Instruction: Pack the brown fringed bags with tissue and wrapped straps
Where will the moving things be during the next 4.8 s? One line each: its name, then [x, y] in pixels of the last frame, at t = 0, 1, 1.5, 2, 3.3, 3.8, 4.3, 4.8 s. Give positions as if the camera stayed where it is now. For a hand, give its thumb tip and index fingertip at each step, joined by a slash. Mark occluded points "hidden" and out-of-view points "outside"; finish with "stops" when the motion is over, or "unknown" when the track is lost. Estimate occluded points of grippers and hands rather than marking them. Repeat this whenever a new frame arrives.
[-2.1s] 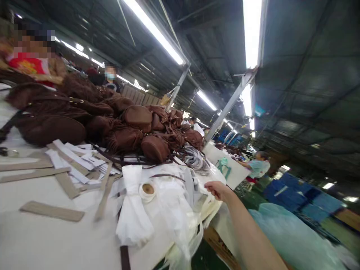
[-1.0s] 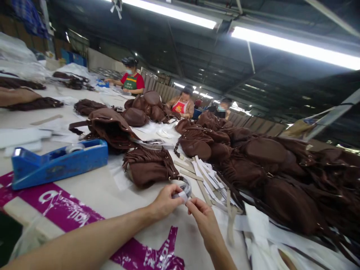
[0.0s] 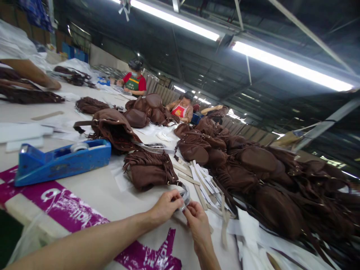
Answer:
brown fringed bag: [150, 170] [150, 170] [151, 171] [171, 127] [159, 167] stops
coiled strap wrapped in plastic: [181, 197] [179, 196] [192, 214] [185, 174] [120, 188] stops
left hand: [183, 203]/[180, 205] [184, 207]/[183, 209] [155, 195]/[160, 179] [169, 112]/[174, 114] [153, 213]/[161, 214] [176, 194]/[183, 193] [183, 215]/[188, 222] outside

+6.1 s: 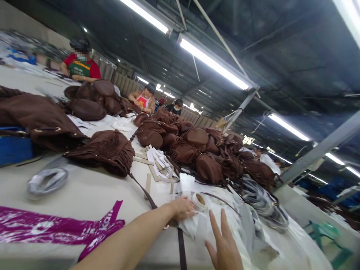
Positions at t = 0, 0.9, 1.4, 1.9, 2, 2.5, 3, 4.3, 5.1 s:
translucent plastic sleeve: [197, 224] [158, 249] [64, 252] outside outside outside outside outside outside
left hand: [194, 215]/[195, 218] [165, 219]/[170, 226] [68, 217]/[80, 228] outside outside outside outside [30, 268]/outside outside
right hand: [212, 239]/[210, 213] [151, 237]/[147, 250] [155, 217]/[154, 209] [97, 232]/[96, 239] [80, 253]/[85, 243] [42, 267]/[67, 249] [30, 241]/[71, 220] [51, 243]/[66, 239] [52, 251]/[63, 251]

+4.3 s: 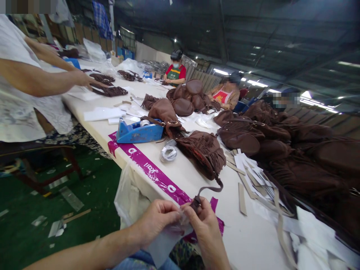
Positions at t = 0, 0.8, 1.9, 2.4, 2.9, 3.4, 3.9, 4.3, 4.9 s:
translucent plastic sleeve: [168, 238] [168, 252] [193, 252] [206, 253] [213, 250] [216, 240] [216, 238] [221, 242] [207, 233]
left hand: [185, 214]/[181, 221] [186, 227]/[189, 230] [209, 227]/[199, 224] [226, 247]/[224, 245] [231, 227]/[226, 238] [231, 213]/[227, 227] [233, 213]/[232, 224] [239, 223]/[231, 223] [221, 218]/[218, 232]
right hand: [188, 204]/[189, 204] [191, 211]/[190, 213] [210, 222]/[208, 214] [227, 218]/[220, 218] [221, 208]/[218, 208] [219, 205]/[219, 208] [227, 204]/[223, 211] [228, 216]/[226, 209] [225, 221]/[218, 220]

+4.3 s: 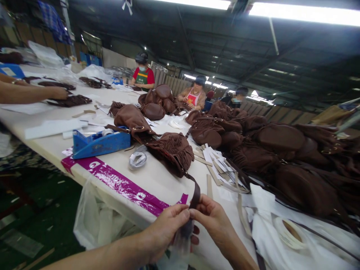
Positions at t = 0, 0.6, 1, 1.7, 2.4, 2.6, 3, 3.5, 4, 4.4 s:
translucent plastic sleeve: [182, 238] [169, 234] [170, 234] [168, 224] [164, 206] [166, 207] [164, 210] [179, 213] [208, 202] [215, 207]
left hand: [194, 215]/[194, 216] [180, 215]/[182, 229] [182, 216]/[189, 230] [182, 213]/[178, 221] [183, 185]/[177, 195] [183, 185]/[180, 193] [180, 179]/[185, 189] [188, 175]/[192, 176] [186, 171]/[192, 172] [192, 174]/[201, 171]
right hand: [187, 211]/[188, 204] [185, 216]/[181, 218] [187, 212]/[184, 219] [187, 182]/[188, 189] [175, 176]/[180, 184] [182, 167]/[185, 177] [178, 169]/[184, 176] [187, 190]/[190, 188] [208, 196]/[206, 196] [209, 185]/[208, 186]

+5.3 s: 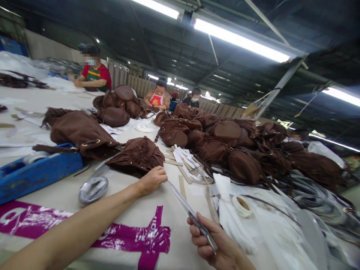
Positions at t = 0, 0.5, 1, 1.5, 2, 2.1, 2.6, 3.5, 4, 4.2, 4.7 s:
brown fringed bag: [138, 156] [138, 156] [138, 156] [146, 163] [150, 163] stops
translucent plastic sleeve: [191, 214] [190, 181] [187, 169] [175, 175] [169, 176] [167, 174] [151, 152] [176, 184] [178, 185] [181, 185] [182, 178]
gray-backed paper strip: hidden hidden hidden hidden hidden hidden hidden [184, 172] [188, 172] [189, 174] [196, 210]
left hand: [165, 178]/[165, 184] [164, 180]/[168, 181] [171, 180]/[171, 183] [171, 184]/[172, 185] [165, 175]/[166, 182] [164, 175]/[167, 180] [155, 156]/[153, 164] [169, 183]/[170, 186] [178, 185]/[180, 188] [183, 186]/[183, 190] [182, 180]/[180, 184]
right hand: [197, 212]/[191, 224] [196, 195]/[195, 185] [186, 171]/[189, 165] [175, 178]/[170, 171] [169, 181]/[160, 174] [167, 181]/[159, 174] [188, 171]/[184, 168] [179, 177]/[181, 179] [181, 184]/[182, 177] [182, 182]/[184, 175] [187, 194]/[185, 204]

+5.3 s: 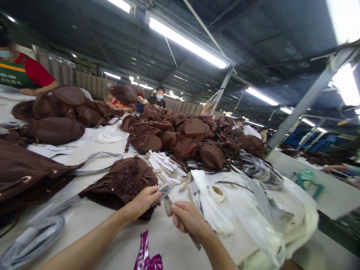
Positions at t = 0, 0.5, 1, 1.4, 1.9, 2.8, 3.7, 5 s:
translucent plastic sleeve: [165, 192] [164, 190] [163, 190] [166, 195] [167, 196] [167, 201] [166, 192] hidden
gray-backed paper strip: [183, 224] [178, 216] [170, 200] [165, 189] [168, 191] [166, 204] [163, 193] hidden
left hand: [166, 193]/[162, 199] [165, 194]/[162, 198] [163, 195]/[162, 197] [168, 202]/[167, 206] unknown
right hand: [171, 205]/[170, 215] [168, 207]/[173, 212] [170, 212]/[171, 196] [169, 196]/[168, 197] [168, 196]/[168, 191] [168, 209]/[162, 201] [168, 197]/[165, 207] [287, 194]/[289, 193]

